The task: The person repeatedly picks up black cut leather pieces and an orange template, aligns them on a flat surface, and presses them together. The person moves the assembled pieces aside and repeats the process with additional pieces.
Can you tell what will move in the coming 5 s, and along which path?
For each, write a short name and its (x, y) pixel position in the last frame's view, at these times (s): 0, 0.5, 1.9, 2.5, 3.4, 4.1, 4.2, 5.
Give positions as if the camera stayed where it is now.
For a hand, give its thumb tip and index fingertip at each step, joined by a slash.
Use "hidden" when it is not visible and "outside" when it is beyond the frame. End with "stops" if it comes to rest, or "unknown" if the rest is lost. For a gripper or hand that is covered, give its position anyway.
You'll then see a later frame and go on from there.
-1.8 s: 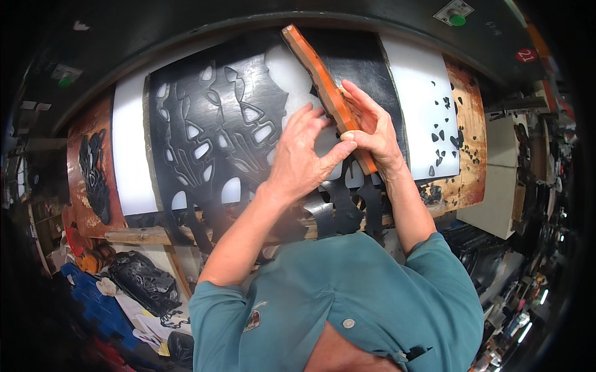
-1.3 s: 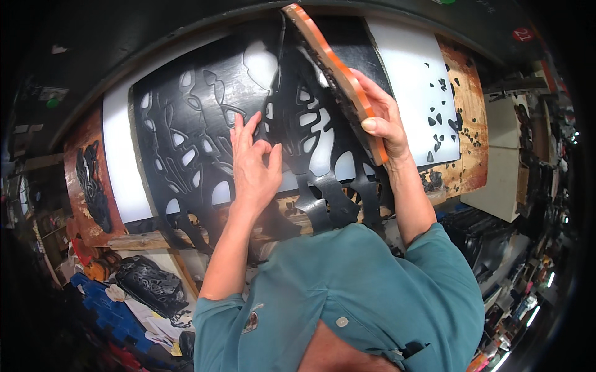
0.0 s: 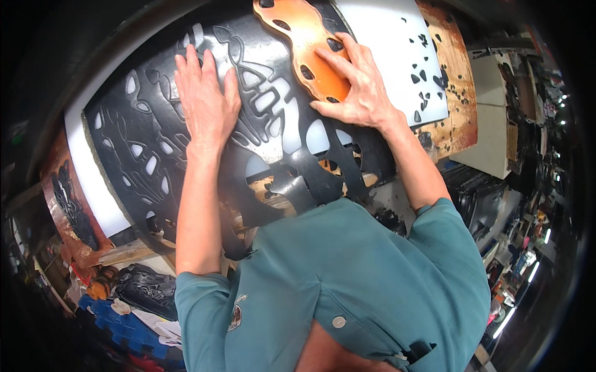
orange cutting die template: (305, 45) (315, 56) hidden hidden (300, 34) (365, 25) (384, 30) (425, 58)
large black leather sheet: (237, 135) (237, 135) (276, 155) (266, 145) (237, 115) stops
sliding press table with white cutting board: (261, 116) (261, 116) (304, 151) (287, 153) (249, 114) stops
left hand: (231, 72)/(207, 52) (279, 118)/(273, 88) (271, 175)/(262, 188) (280, 176)/(268, 188) (276, 65)/(265, 42) (342, 101)/(326, 60) (340, 103)/(324, 61) (175, 137)/(152, 128)
right hand: (319, 101)/(319, 52) (329, 110)/(339, 56) (382, 135)/(386, 135) (384, 133)/(386, 132) (315, 97)/(323, 42) (389, 57)/(360, 25) (405, 53)/(374, 27) (464, 69)/(416, 49)

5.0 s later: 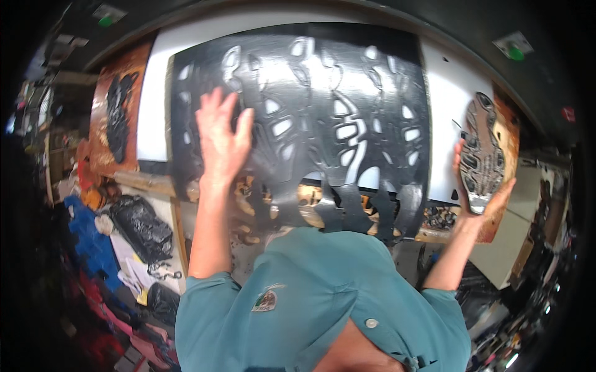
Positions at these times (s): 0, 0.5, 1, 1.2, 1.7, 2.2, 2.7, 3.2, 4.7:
orange cutting die template: (481, 151) (470, 141) (469, 149) stops
large black leather sheet: (300, 126) (300, 114) (281, 112) (283, 116) (259, 143) (243, 119) (243, 119) (255, 108) (277, 151)
bunch of black cut leather pieces: hidden hidden (211, 128) (212, 132) (269, 60) (211, 114) (217, 111) (210, 117) (340, 46)
left hand: (250, 113)/(233, 94) (202, 153)/(178, 149) (201, 157)/(208, 148) (205, 153)/(214, 147) (191, 158)/(162, 154) (249, 142)/(233, 134) (230, 140)/(233, 144) (228, 133)/(222, 129) (165, 151)/(178, 146)
right hand: (508, 173)/(477, 139) (433, 131)/(446, 113) (225, 189)/(206, 158) (234, 157)/(231, 153) (324, 51)/(311, 54) (241, 141)/(232, 130) (236, 141)/(229, 141) (239, 145)/(236, 136) (411, 35)/(392, 34)

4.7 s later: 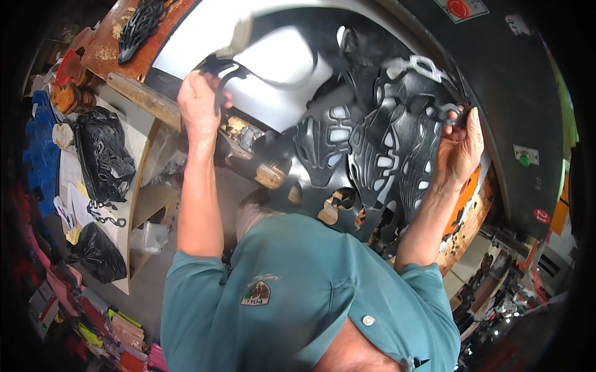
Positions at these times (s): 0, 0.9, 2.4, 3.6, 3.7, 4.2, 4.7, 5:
large black leather sheet: (331, 135) (327, 122) (316, 113) (313, 133) (313, 133) (313, 134) (328, 115) (333, 113)
bunch of black cut leather pieces: (424, 84) (472, 84) (366, 126) (302, 133) (302, 133) (297, 138) (324, 135) (325, 133)
left hand: (196, 73)/(213, 76) (172, 87)/(172, 80) (250, 26)/(253, 33) (272, 192)/(282, 187) (275, 194)/(285, 189) (261, 177)/(273, 179) (285, 177)/(281, 175) (352, 164)/(318, 156)
right hand: (478, 113)/(467, 104) (496, 116)/(487, 103) (384, 90)/(382, 86) (313, 181)/(306, 165) (313, 181)/(307, 165) (306, 198)/(307, 164) (347, 147)/(335, 153) (354, 140)/(340, 147)

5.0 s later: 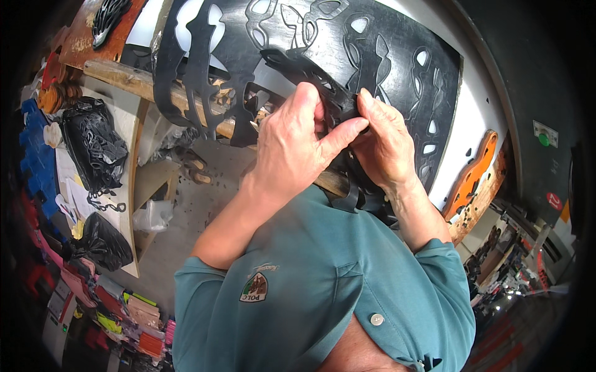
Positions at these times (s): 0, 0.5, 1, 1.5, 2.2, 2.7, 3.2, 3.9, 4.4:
large black leather sheet: (335, 65) (323, 82) (308, 92) (320, 99) (324, 88) (328, 69) (316, 94) (368, 95) (373, 100)
bunch of black cut leather pieces: (326, 88) (342, 83) (548, 96) (389, 112) (384, 115) (400, 105) (477, 116) (423, 130) (414, 132)
left hand: (360, 126)/(319, 117) (283, 84)/(285, 95) (142, 87)/(161, 92) (298, 165)/(307, 163) (339, 159)/(345, 169) (406, 143)/(385, 131) (209, 53)/(222, 76) (367, 157)/(366, 163) (377, 171)/(367, 180)
right hand: (363, 97)/(345, 105) (391, 82)/(370, 92) unknown

